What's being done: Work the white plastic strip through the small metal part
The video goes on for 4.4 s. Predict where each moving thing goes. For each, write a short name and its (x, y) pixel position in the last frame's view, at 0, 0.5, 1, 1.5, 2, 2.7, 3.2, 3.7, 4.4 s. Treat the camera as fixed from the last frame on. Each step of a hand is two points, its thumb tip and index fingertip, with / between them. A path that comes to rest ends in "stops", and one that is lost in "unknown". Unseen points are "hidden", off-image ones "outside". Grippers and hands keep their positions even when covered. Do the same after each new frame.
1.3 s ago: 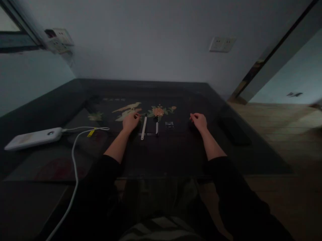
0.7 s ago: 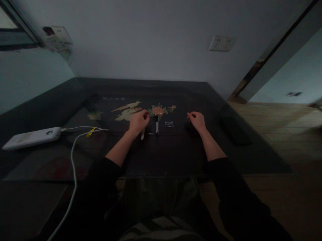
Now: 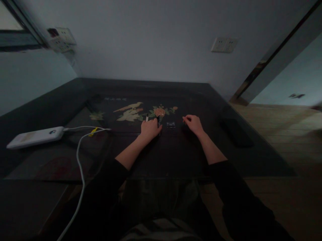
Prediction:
black and silver razor handle: (158, 122) (161, 120) (163, 122) (165, 120) (164, 120) (166, 118) (166, 116) (155, 111) (157, 119)
left hand: (162, 125)/(157, 125) (162, 123)/(159, 124) (167, 122)/(166, 119) (166, 124)/(168, 115) (165, 123)/(169, 115) (163, 122)/(168, 114) (161, 121)/(166, 113) (156, 115)/(157, 105) (159, 121)/(159, 116)
right hand: (183, 117)/(184, 123) (182, 117)/(183, 123) (179, 118)/(180, 123) (176, 113)/(174, 119) (174, 117)/(171, 118) stops

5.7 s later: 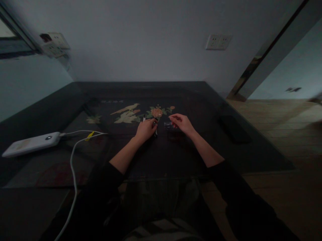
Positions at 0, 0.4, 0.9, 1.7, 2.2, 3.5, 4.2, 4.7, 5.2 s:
white plastic strip: (144, 120) (144, 120) (144, 120) (144, 120) (144, 120) hidden (143, 130) (153, 112) (167, 112)
black and silver razor handle: (156, 128) hidden hidden (157, 120) stops
small metal razor cartridge: (168, 123) (168, 123) (165, 123) (164, 123) (165, 122) (166, 121) (170, 115) (173, 112) (177, 108)
left hand: (156, 125)/(157, 124) (162, 125)/(165, 118) (164, 125)/(166, 122) (164, 124)/(165, 121) (164, 124)/(165, 121) (165, 124)/(164, 117) (145, 127)/(142, 128) (153, 117)/(154, 115) (167, 122)/(167, 115)
right hand: (169, 118)/(169, 119) (166, 121)/(166, 121) (163, 123)/(163, 123) (166, 120)/(169, 123) (166, 121)/(165, 122) (168, 121)/(163, 122) (172, 114)/(169, 117) (175, 112)/(171, 114) (180, 110)/(174, 110)

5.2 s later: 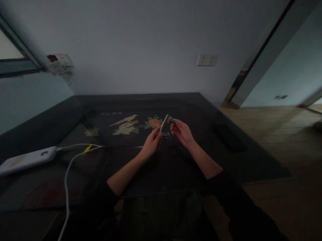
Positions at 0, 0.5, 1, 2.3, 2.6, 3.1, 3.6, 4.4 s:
white plastic strip: (163, 125) (164, 127) hidden (169, 128) (169, 127) (165, 125) (170, 128) (166, 126)

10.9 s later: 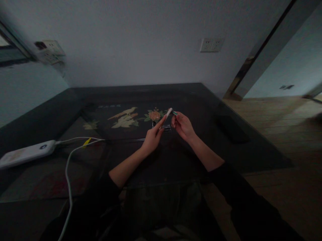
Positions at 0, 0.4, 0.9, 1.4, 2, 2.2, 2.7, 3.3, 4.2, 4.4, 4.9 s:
left hand: (163, 129)/(165, 116) (166, 131)/(168, 117) (167, 132)/(169, 118) (164, 130)/(165, 116) (168, 133)/(170, 119) (168, 132)/(170, 119) (164, 129)/(165, 116) (168, 133)/(170, 119) (164, 130)/(165, 116) (166, 131)/(167, 117) (166, 132)/(169, 118)

